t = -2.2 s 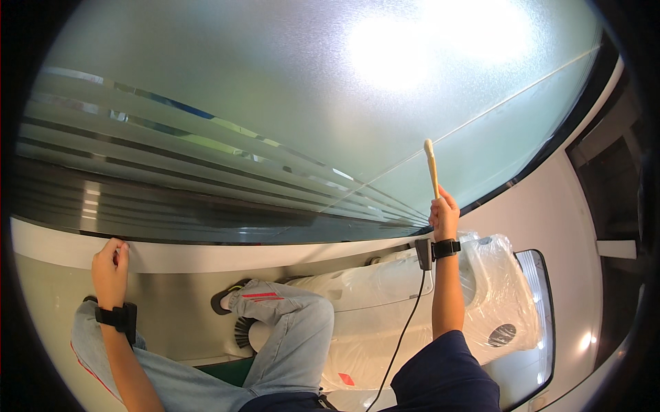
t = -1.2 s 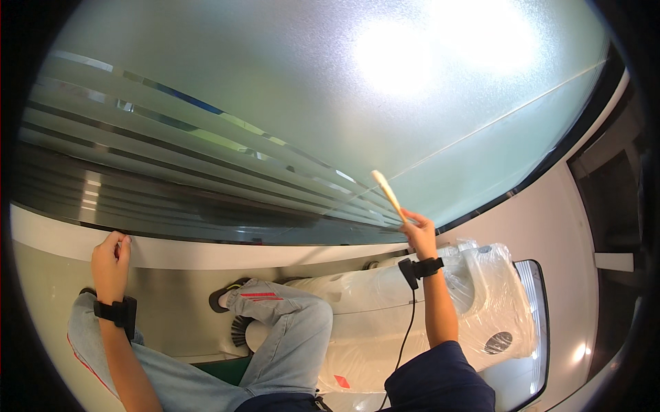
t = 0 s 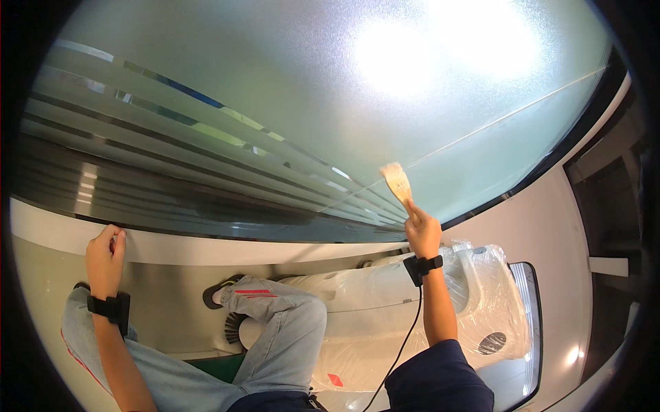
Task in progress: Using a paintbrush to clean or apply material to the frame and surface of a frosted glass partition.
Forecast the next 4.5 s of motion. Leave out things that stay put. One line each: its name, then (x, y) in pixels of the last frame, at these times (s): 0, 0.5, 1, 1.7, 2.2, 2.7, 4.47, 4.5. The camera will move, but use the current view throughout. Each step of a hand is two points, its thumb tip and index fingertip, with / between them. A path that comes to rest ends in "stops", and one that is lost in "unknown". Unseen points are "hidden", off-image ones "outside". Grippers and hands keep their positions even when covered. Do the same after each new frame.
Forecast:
wooden flat paintbrush: (401, 190) (398, 179) (378, 185) (364, 187) (334, 192) (311, 206) (393, 184) (392, 184)
right hand: (412, 220)/(410, 201) (408, 217)/(406, 196) (393, 220)/(390, 199) (380, 224)/(375, 201) (358, 229)/(348, 207) (337, 237)/(327, 218) (409, 217)/(406, 197) (407, 218)/(405, 197)

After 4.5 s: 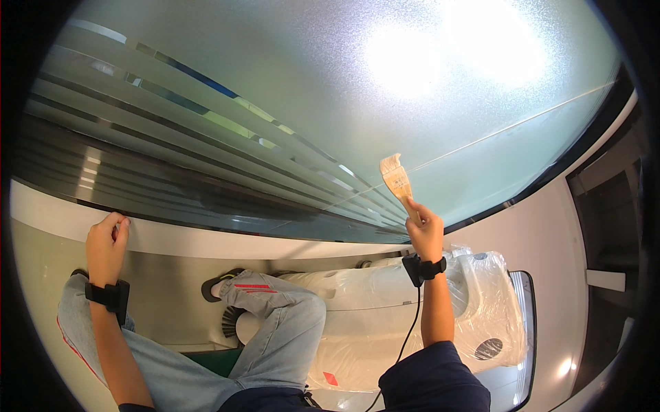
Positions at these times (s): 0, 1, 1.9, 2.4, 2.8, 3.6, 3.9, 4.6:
wooden flat paintbrush: (399, 185) (403, 188) (409, 185) (383, 186) (376, 182) (397, 196) (390, 186) (386, 178)
right hand: (412, 220)/(411, 199) (415, 219)/(415, 199) (415, 219)/(417, 200) (394, 221)/(394, 201) (386, 221)/(388, 200) (405, 226)/(406, 208) (396, 223)/(398, 203) (398, 219)/(398, 198)

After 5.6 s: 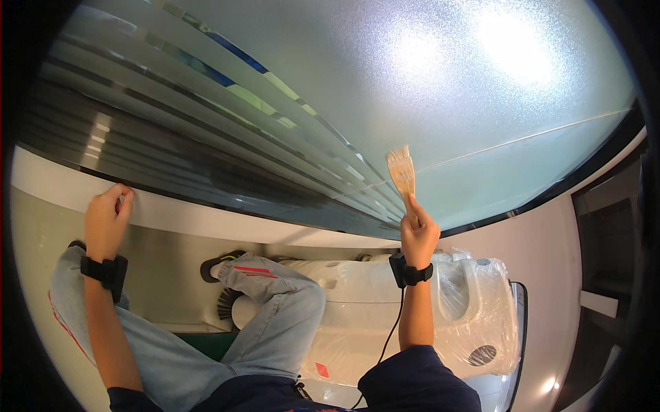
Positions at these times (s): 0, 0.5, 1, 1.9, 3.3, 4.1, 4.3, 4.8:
wooden flat paintbrush: (404, 180) (395, 165) (414, 182) (347, 200) (337, 201) (336, 206) (299, 196) (350, 227)
left hand: (128, 193)/(126, 196) (127, 194)/(125, 197) (128, 194)/(126, 196) (122, 196)/(121, 199) (41, 247)/(41, 234) (49, 272)/(32, 248) (48, 267)/(33, 245) (39, 268)/(26, 243)
right hand: (409, 217)/(412, 197) (404, 213)/(407, 189) (424, 218)/(426, 199) (362, 236)/(362, 218) (327, 221)/(323, 214) (318, 226)/(333, 213) (288, 235)/(298, 209) (344, 239)/(345, 232)

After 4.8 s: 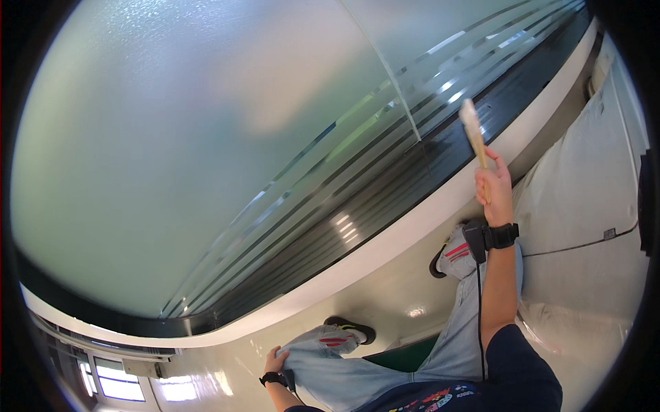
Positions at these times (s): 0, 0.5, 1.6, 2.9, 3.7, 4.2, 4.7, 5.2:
wooden flat paintbrush: (476, 142) (362, 209) (366, 211) (405, 178) (430, 145) (420, 154) (436, 168) (390, 91)
left hand: (287, 353)/(277, 347) (287, 349)/(280, 344) (287, 348)/(280, 343) (286, 347)/(279, 343) (287, 347)/(280, 343) (286, 344)/(280, 339) (355, 321)/(354, 305) (362, 314)/(356, 303)
right hand: (480, 169)/(481, 149) (364, 251)/(369, 218) (381, 247)/(371, 216) (431, 206)/(422, 187) (461, 178)/(456, 156) (445, 196)/(436, 174) (475, 198)/(466, 170) (429, 129)/(419, 92)

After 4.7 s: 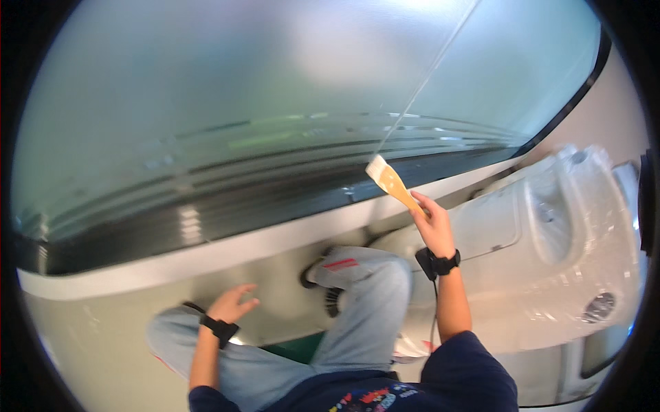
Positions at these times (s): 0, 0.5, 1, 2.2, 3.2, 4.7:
wooden flat paintbrush: (394, 184) (411, 127) (356, 169) (371, 150) (325, 190) (297, 189)
right hand: (415, 211)/(414, 193) (421, 158)/(427, 138) (370, 205)/(373, 177) (394, 186)/(389, 164) (346, 211)/(337, 201) (324, 211)/(308, 225)

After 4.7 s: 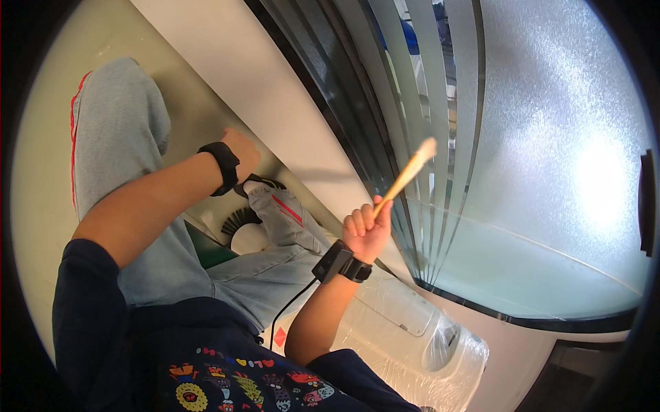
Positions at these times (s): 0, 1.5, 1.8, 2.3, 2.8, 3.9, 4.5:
wooden flat paintbrush: (407, 174) (427, 172) (399, 179) (416, 167) (481, 197) (388, 186) (443, 207)
right hand: (394, 205)/(380, 199) (409, 195)/(391, 198) (386, 210)/(367, 213) (400, 190)/(378, 192) (461, 222)/(445, 220) (377, 208)/(364, 212) (428, 227)/(414, 229)

